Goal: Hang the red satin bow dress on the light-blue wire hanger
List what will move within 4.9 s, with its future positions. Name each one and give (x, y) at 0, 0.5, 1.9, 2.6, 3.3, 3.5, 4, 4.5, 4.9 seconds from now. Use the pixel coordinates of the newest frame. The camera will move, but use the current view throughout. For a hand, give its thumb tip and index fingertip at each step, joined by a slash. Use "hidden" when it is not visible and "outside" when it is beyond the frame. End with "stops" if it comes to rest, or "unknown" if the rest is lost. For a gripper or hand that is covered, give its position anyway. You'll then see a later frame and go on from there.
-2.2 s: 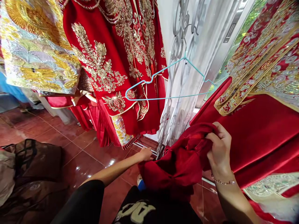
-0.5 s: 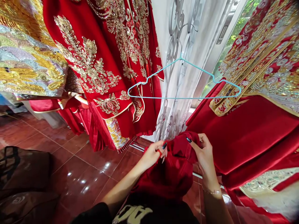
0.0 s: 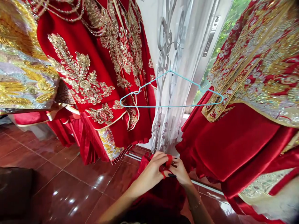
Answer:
red satin bow dress: (161, 190) (170, 168) (162, 160) (153, 153) (160, 155) stops
light-blue wire hanger: (171, 92) (171, 92) (160, 91) (168, 93) stops
left hand: (174, 170)/(178, 165) (121, 155)/(117, 161) (120, 147)/(119, 159) (122, 96)/(126, 100) (140, 100)/(145, 96) (139, 98)/(145, 84) (134, 149)/(129, 153) (131, 150)/(131, 144) (119, 128)/(122, 117)
right hand: (162, 162)/(161, 163) (211, 126)/(212, 119) (190, 102)/(195, 102) (204, 92)/(206, 94) (201, 95)/(201, 95) (201, 96)/(200, 94) (197, 131)/(195, 125) (197, 138)/(193, 138) (195, 138)/(192, 138)

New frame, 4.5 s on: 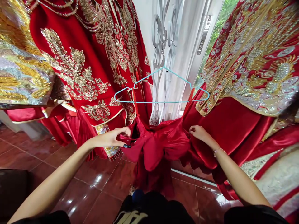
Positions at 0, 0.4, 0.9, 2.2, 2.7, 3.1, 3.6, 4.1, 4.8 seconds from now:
red satin bow dress: (158, 148) (156, 147) (156, 147) (158, 139) (158, 139) (158, 139) (156, 136) (157, 136) (161, 138)
left hand: (128, 143)/(128, 138) (116, 123)/(119, 113) (125, 118)/(121, 123) (131, 80)/(129, 88) (131, 97)/(132, 91) (121, 105)/(127, 104) unknown
right hand: (191, 132)/(188, 133) (189, 133)/(187, 133) (195, 132)/(196, 132) (215, 89)/(225, 69) (209, 92)/(216, 79) (204, 113)/(198, 103) (210, 89)/(216, 85) (206, 66)/(209, 62) (183, 99)/(188, 80)

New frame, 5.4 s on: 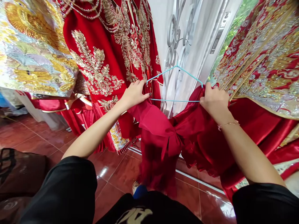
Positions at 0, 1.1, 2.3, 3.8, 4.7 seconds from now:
red satin bow dress: (167, 137) (166, 129) (171, 155) (161, 164) (162, 168)
left hand: (147, 94)/(146, 83) (126, 76)/(129, 75) (144, 142)/(147, 138) unknown

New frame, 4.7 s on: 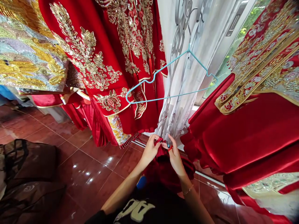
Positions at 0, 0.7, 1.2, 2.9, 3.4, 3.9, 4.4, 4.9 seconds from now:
red satin bow dress: (164, 168) (163, 169) (161, 164) (169, 167) (173, 167) (172, 168) (168, 168) (165, 168)
left hand: (159, 143)/(160, 142) (154, 139)/(152, 138) (150, 129)/(146, 129) (186, 147)/(187, 147) (177, 138)/(175, 142) (183, 133)/(171, 137) (175, 125)/(165, 130) (175, 128)/(164, 133)
right hand: (169, 146)/(168, 135) (174, 147)/(172, 141) (170, 151)/(168, 154) (191, 130)/(186, 128) (187, 133)/(186, 139) (185, 136)/(181, 143) (180, 138)/(177, 143) (180, 137)/(180, 145)

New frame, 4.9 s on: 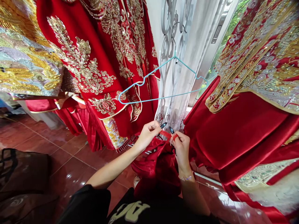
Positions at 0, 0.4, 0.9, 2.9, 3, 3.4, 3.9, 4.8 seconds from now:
red satin bow dress: (158, 165) (158, 165) (158, 166) (159, 146) (157, 146) (151, 149) (158, 142) (148, 143)
left hand: (166, 126)/(157, 132) (166, 125)/(157, 131) (167, 131)/(161, 136) (110, 122)/(90, 104) (113, 120)/(101, 106) (113, 97)/(110, 77) (138, 88)/(144, 76) (125, 83)/(126, 78)
right hand: (173, 135)/(172, 143) (172, 137)/(171, 144) (172, 137)/(173, 144) (196, 82)/(195, 65) (195, 87)/(191, 74) (196, 83)/(205, 84) (201, 81)/(208, 85) (201, 84)/(208, 87)

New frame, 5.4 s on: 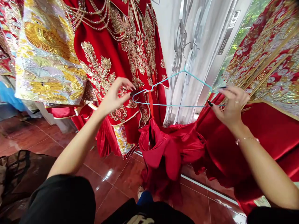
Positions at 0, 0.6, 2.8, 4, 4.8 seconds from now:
red satin bow dress: (168, 151) (167, 155) (170, 140) (170, 143) (176, 137)
left hand: (134, 95)/(136, 91) (145, 133)/(140, 138) (132, 88)/(133, 95) (140, 119)/(137, 121) (150, 70)/(141, 79)
right hand: (212, 104)/(216, 94) (201, 141)/(199, 137) (250, 102)/(270, 85) (222, 115)/(223, 113) (227, 71)/(227, 68)

